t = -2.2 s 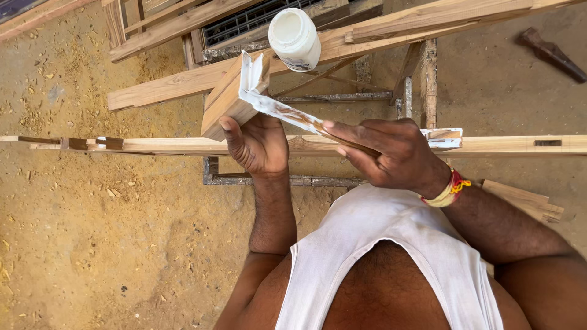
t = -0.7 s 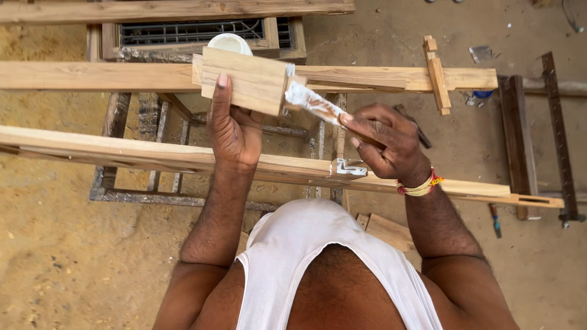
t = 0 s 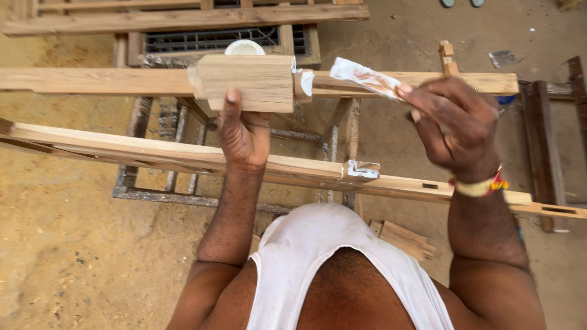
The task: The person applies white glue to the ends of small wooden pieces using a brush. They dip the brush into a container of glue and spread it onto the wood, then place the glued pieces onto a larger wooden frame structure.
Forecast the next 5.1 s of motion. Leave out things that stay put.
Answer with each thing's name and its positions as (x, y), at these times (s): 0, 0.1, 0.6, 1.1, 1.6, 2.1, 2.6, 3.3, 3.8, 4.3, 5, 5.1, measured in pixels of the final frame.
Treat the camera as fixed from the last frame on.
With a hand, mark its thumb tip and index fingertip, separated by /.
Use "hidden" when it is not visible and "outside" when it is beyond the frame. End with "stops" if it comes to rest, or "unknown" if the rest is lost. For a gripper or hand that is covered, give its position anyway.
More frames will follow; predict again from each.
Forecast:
small wooden block with tenon ends: (249, 83) (246, 80) (243, 76) (233, 74) (229, 75) (227, 71) (228, 75) (224, 77) (226, 80) (223, 83) (227, 85) (227, 85)
flat wooden glue spreader stick: (385, 86) (382, 97) (338, 97) (317, 107) (315, 106) (302, 116) (295, 131) (304, 127) (319, 119) (309, 133) (304, 126) (313, 125)
left hand: (232, 100)/(236, 74) (237, 102)/(230, 74) (230, 99)/(234, 74) (228, 99)/(228, 72) (220, 96)/(224, 69) (216, 98)/(224, 72) (214, 99)/(228, 73) (211, 101)/(225, 75) (210, 104)/(220, 78) (214, 106)/(221, 79) (217, 107)/(226, 80) (218, 108)/(224, 82)
right hand: (416, 99)/(404, 92) (402, 125)/(398, 103) (349, 129)/(356, 104) (332, 140)/(334, 111) (328, 142)/(336, 112) (316, 146)/(316, 122) (327, 152)/(306, 143) (336, 152)/(315, 145) (335, 146)/(330, 124) (340, 162)/(325, 141) (316, 159)/(318, 131) (324, 158)/(327, 132)

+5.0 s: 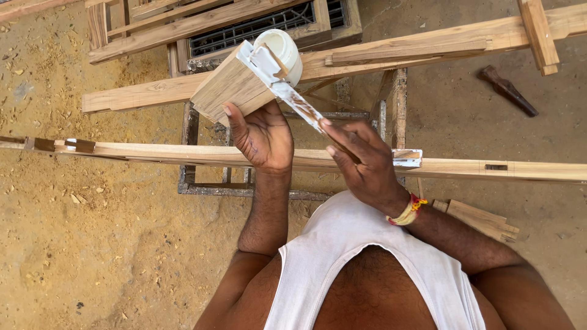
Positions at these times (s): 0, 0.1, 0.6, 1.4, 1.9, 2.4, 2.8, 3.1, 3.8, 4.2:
small wooden block with tenon ends: (235, 86) (235, 87) (234, 89) (229, 86) (231, 85) (245, 93) (247, 96) (246, 96) (195, 153) (228, 231)
flat wooden glue spreader stick: (312, 117) (319, 116) (326, 103) (322, 82) (331, 103) (346, 73) (352, 91) (349, 103) (368, 59) (301, 43)
left hand: (226, 110)/(235, 81) (227, 111)/(234, 82) (231, 113)/(233, 87) (229, 108)/(221, 88) (228, 108)/(223, 85) (237, 106)/(234, 86) (232, 109)/(238, 89) (234, 111)/(238, 89) (204, 166)/(176, 151) (234, 233)/(216, 227)
right hand: (329, 151)/(326, 122) (336, 150)/(334, 123) (340, 132)/(338, 108) (348, 114)/(340, 92) (358, 123)/(343, 112) (374, 84)/(355, 84) (373, 114)/(370, 93) (372, 127)/(365, 107) (391, 61)/(386, 52) (306, 34)/(305, 35)

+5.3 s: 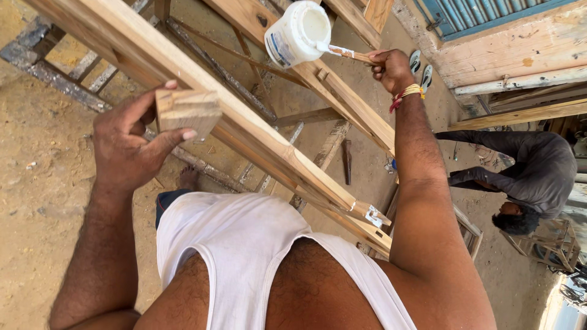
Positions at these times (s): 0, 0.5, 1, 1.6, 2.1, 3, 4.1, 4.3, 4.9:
small wooden block with tenon ends: (188, 112) (231, 119) (238, 123) (239, 130) (240, 124) (242, 89) (242, 93) (246, 94) (243, 101)
flat wooden glue spreader stick: (350, 54) (357, 63) (314, 88) (304, 112) (315, 120) (301, 117) (310, 127) (321, 116) (310, 146)
left hand: (193, 124)/(175, 86) (233, 126)/(221, 86) (242, 131)/(231, 93) (242, 140)/(229, 101) (243, 135)/(231, 92) (231, 107)/(219, 77) (237, 111)/(228, 70) (235, 111)/(232, 71) (237, 100)/(247, 100)
right hand: (374, 55)/(370, 55) (397, 66)/(398, 60) (365, 99)/(358, 99) (329, 133)/(320, 122) (345, 142)/(332, 135) (321, 156)/(321, 132) (319, 158)/(325, 148) (327, 152)/(332, 141) (333, 173)/(332, 156)

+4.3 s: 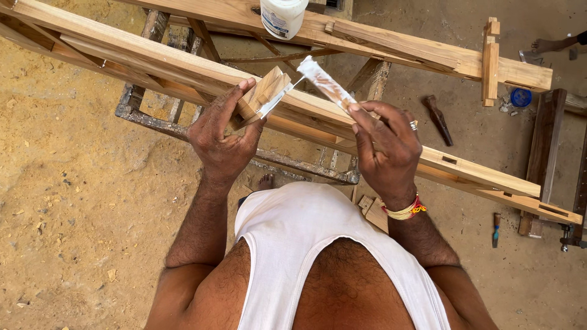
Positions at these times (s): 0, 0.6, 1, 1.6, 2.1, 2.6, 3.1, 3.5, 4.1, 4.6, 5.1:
small wooden block with tenon ends: (263, 95) (261, 101) (259, 103) (257, 111) (266, 116) (260, 108) (258, 110) (256, 109) (262, 101) (263, 86) (272, 76)
flat wooden glue spreader stick: (336, 93) (331, 122) (311, 131) (321, 118) (319, 110) (339, 124) (350, 106) (327, 129) (347, 115) (323, 122) (314, 128)
left hand: (261, 112)/(244, 81) (258, 102)/(261, 99) (257, 105)/(260, 102) (259, 112)/(258, 99) (267, 114)/(267, 100) (257, 111)/(254, 98) (258, 114)/(252, 95) (260, 119)/(252, 93) (259, 106)/(250, 78) (254, 94)/(248, 69) (262, 88)/(257, 65)
right hand: (353, 125)/(352, 112) (360, 142)/(355, 126) (348, 139)/(342, 133) (342, 124)/(340, 126) (342, 116)/(337, 119) (362, 127)/(357, 134) (369, 120)/(364, 123) (356, 134)/(348, 137) (365, 131)/(363, 123) (343, 153)/(339, 129) (344, 163)/(332, 140)

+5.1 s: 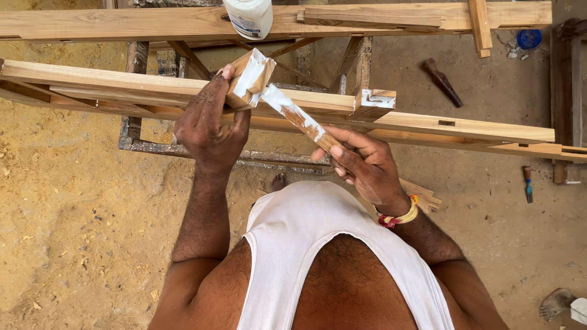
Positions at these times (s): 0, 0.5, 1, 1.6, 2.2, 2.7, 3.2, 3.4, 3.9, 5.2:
small wooden block with tenon ends: (248, 79) (258, 79) (255, 71) (262, 74) (258, 77) (194, 75) (310, 70) (289, 63) (282, 60) (430, 110)
flat wooden glue spreader stick: (303, 120) (310, 108) (299, 125) (306, 112) (319, 118) (225, 97) (371, 114) (342, 107) (368, 121) (580, 189)
left hand: (243, 93)/(228, 73) (254, 92)/(236, 70) (246, 87)/(235, 66) (251, 93)/(243, 70) (244, 95)/(239, 75) (355, 102)/(377, 89) (291, 80)/(309, 61) (270, 83)/(290, 53) (281, 77)/(268, 49) (439, 141)/(432, 90)
right hand: (340, 149)/(326, 127) (334, 134)/(328, 112) (334, 154)/(324, 132) (338, 136)/(328, 123) (343, 137)/(335, 126) (250, 117)/(238, 107) (383, 145)/(382, 123) (363, 143)/(353, 117) (380, 157)/(384, 134) (552, 191)/(548, 189)

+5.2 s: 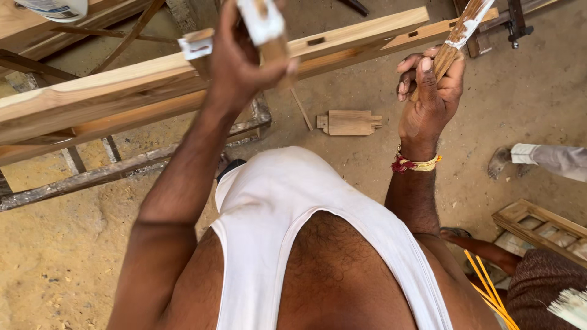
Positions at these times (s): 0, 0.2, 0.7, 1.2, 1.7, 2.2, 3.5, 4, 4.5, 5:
small wooden block with tenon ends: (266, 32) (291, 2) (299, 6) (287, 10) (285, 14) (279, 20) (298, 27) stops
flat wooden glue spreader stick: (456, 41) (480, 19) (463, 17) (455, 16) (431, 19) (411, 22) (380, 31) (360, 27) hidden hidden
left hand: (293, 65)/(258, 3) (321, 17)/outside outside (275, 9)/(259, 2) (278, 21)/(260, 8) (270, 30)/(246, 8) (277, 52)/(262, 22) (280, 51)/(262, 23) stops
right hand: (431, 59)/(429, 56) (450, 47)/(450, 43) (439, 43)/(441, 40) (433, 42)/(434, 39) (413, 41)/(415, 38) (397, 43)/(397, 40) (371, 50)/(371, 47) (340, 25)/(346, 24) (311, 35)/(324, 35) (309, 34)/(321, 36)

